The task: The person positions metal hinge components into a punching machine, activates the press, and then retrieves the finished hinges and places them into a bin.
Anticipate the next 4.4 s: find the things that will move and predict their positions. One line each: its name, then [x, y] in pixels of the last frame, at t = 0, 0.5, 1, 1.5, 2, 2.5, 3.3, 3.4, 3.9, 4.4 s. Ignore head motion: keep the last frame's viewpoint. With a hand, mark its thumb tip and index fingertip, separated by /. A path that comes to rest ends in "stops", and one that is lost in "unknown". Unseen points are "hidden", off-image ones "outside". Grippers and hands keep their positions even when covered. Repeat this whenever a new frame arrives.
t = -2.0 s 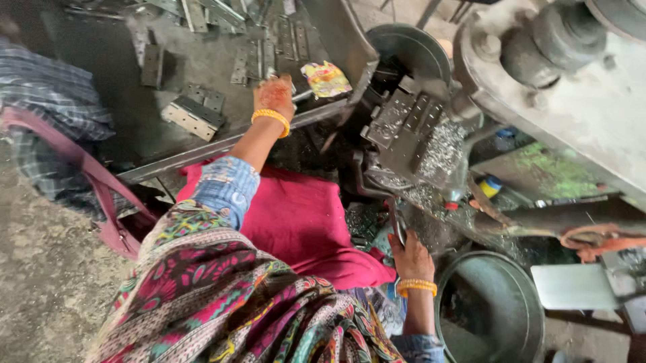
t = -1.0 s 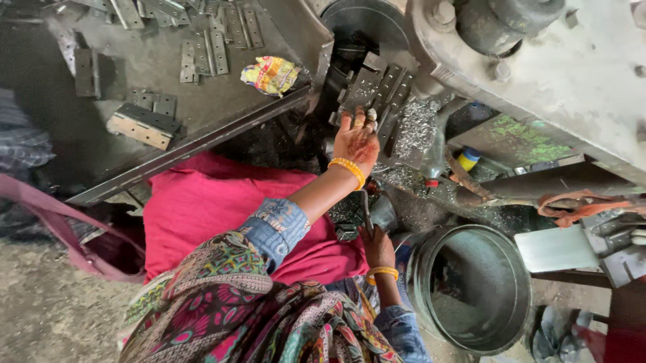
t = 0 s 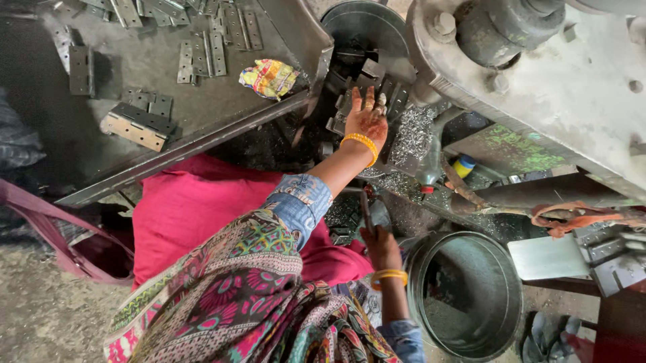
metal press lever handle: [366, 214] [379, 211] [376, 211] [370, 217] [371, 213] [367, 217] [366, 217] [361, 217] [372, 217] [379, 217]
steel hinge: [392, 101] [377, 151] [380, 144] [383, 128] [383, 120] [390, 108] [394, 101] [391, 96] [395, 110] [395, 110]
steel hinge: [210, 53] [210, 53] [210, 53] [210, 53] [210, 53] [210, 53] [210, 53] [210, 53] [191, 59] [268, 80]
left hand: [369, 124]/[376, 106] [367, 168]/[369, 153] [365, 160]/[364, 154] [376, 144]/[376, 124] [371, 139]/[370, 127] [363, 112]/[357, 89] [370, 124]/[380, 110] [372, 124]/[383, 109] [203, 70]/[183, 54] [252, 91]/[251, 73]
right hand: [362, 235]/[372, 234] [384, 218]/[396, 213] [376, 221]/[387, 213] [366, 227]/[376, 233] [369, 229]/[377, 234] [364, 231]/[374, 237] [364, 231]/[374, 236] [356, 228]/[367, 232] [378, 224]/[391, 223] [381, 222]/[396, 216]

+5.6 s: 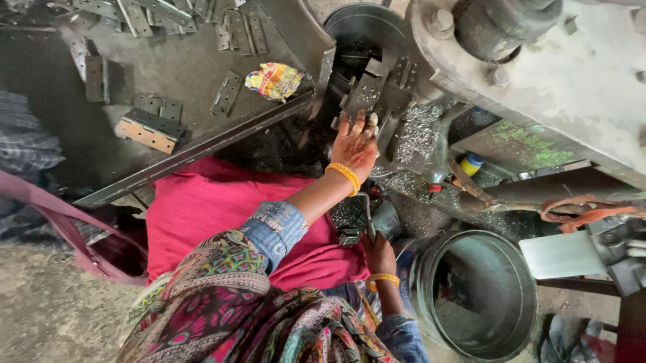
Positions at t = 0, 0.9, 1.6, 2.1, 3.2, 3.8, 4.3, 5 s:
steel hinge: [381, 129] [387, 104] [374, 151] [373, 142] [376, 111] [382, 110] [383, 97] [389, 100]
left hand: [371, 141]/[371, 126] [369, 121]/[374, 104] [368, 163]/[377, 155] [364, 156]/[363, 137] [365, 137]/[366, 125] [365, 140]/[366, 128] [369, 129]/[371, 115] [220, 97]/[218, 94]
right hand: [362, 233]/[372, 236] [370, 229]/[379, 233] [371, 221]/[385, 215] [371, 223]/[383, 216] [358, 231]/[367, 236] [365, 232]/[374, 239] [360, 233]/[369, 240] [368, 232]/[378, 239]

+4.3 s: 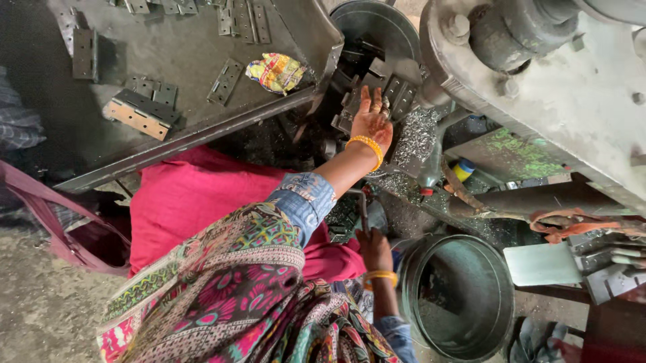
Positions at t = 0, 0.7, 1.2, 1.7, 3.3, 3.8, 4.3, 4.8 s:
metal press lever handle: [364, 217] [374, 216] [375, 216] [377, 218] [371, 217] [379, 225] [378, 219] [365, 223]
steel hinge: [225, 82] [239, 72] [246, 75] [383, 127] [397, 108] [386, 139] [387, 150] [389, 127]
left hand: [381, 128]/[384, 114] [233, 79]/[231, 75] [232, 78]/[232, 82] [375, 132]/[384, 117] [374, 111]/[365, 87] [368, 163]/[378, 139] [384, 157]/[380, 155] [381, 146]/[384, 128]
right hand: [359, 232]/[367, 239] [368, 232]/[376, 240] [369, 227]/[381, 233] [370, 231]/[383, 229] [365, 234]/[373, 239] [391, 223]/[405, 219] [380, 226]/[390, 223] [362, 231]/[372, 239]

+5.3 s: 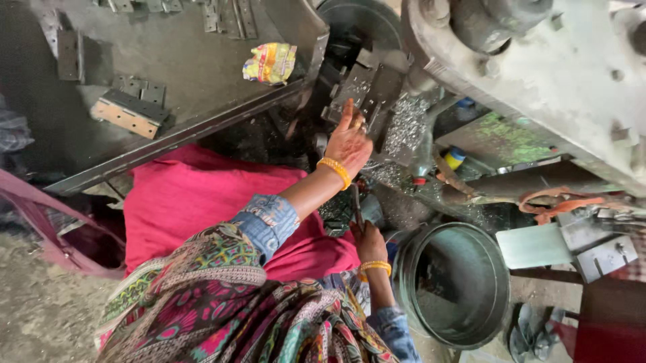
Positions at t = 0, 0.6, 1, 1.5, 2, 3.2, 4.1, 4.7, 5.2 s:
metal press lever handle: [357, 210] [362, 213] [358, 216] [362, 216] [365, 216] [369, 208] [370, 204] [368, 207] [356, 216]
steel hinge: [370, 117] [377, 109] [377, 102] [385, 100] [385, 96] [385, 96] [385, 96] [386, 88] [388, 75]
copper-tinted steel hinge: [129, 113] [129, 113] [129, 113] [129, 113] [129, 113] [357, 83] [365, 136] [368, 123] [369, 115]
left hand: [361, 145]/[350, 144] [369, 137]/[364, 135] [364, 127]/[360, 122] [359, 125]/[368, 109] [358, 120]/[364, 100] [349, 126]/[363, 107] [358, 152]/[361, 132] [362, 137]/[361, 122] [362, 129]/[365, 110]
right hand: [357, 222]/[368, 230] [354, 228]/[361, 234] [353, 226]/[363, 232] [350, 226]/[361, 233] [356, 227]/[368, 232] [368, 217]/[379, 211] [367, 216]/[380, 207] [364, 225]/[371, 232] [352, 228]/[361, 235]

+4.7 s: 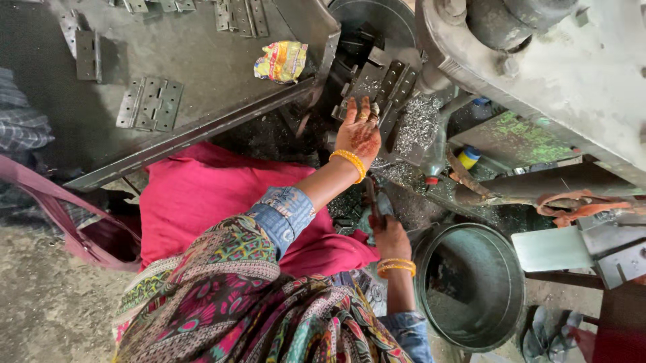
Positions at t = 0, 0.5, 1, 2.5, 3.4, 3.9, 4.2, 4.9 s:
metal press lever handle: [374, 205] [363, 214] [366, 210] [375, 209] [370, 210] [370, 209] [373, 210] [380, 205]
steel hinge: [398, 84] [401, 71] [406, 57] hidden hidden hidden hidden hidden
copper-tinted steel hinge: [378, 119] [380, 110] [390, 95] [378, 125] [384, 108] [392, 95] [397, 93] [399, 87]
grey steel hinge: [159, 105] [159, 105] [159, 105] [159, 105] [159, 105] [159, 105] [159, 105] [121, 102]
left hand: [371, 133]/[370, 118] [371, 126]/[374, 106] [375, 120]/[379, 105] [382, 142]/[383, 114] [370, 131]/[373, 119] [362, 94]/[361, 74] [368, 108]/[374, 90] [169, 103]/[137, 89]

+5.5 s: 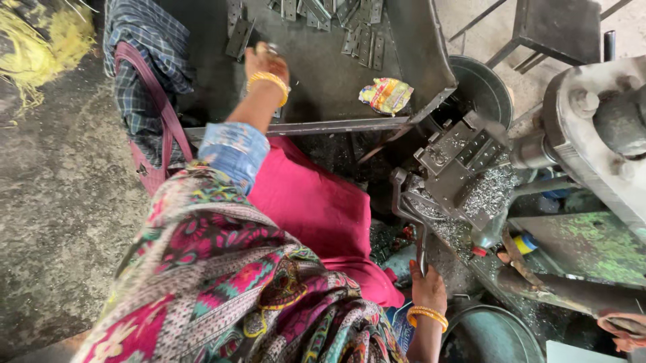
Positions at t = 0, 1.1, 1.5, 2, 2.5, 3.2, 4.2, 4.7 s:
metal press lever handle: [422, 250] [406, 255] [398, 258] [405, 255] [408, 252] [412, 252] [420, 273] [414, 258]
copper-tinted steel hinge: [477, 151] [478, 148] [474, 150] [480, 144] [488, 131] hidden hidden hidden
grey steel hinge: [268, 52] [449, 175] [446, 177] [452, 170] [464, 159] [476, 152] [457, 179] [456, 169]
left hand: [282, 83]/[274, 61] [441, 193]/[448, 170] [439, 185]/[444, 168] [444, 184]/[448, 170] [445, 150]/[449, 138] [438, 155]/[452, 141] [461, 187]/[459, 182] [448, 188]/[448, 176]
right hand: [414, 260]/[422, 268] [398, 264]/[405, 274] [392, 266]/[398, 274] [400, 262]/[405, 274] [402, 269]/[407, 277] [401, 270]/[403, 278] [370, 311]/[364, 297] [409, 272]/[421, 276]

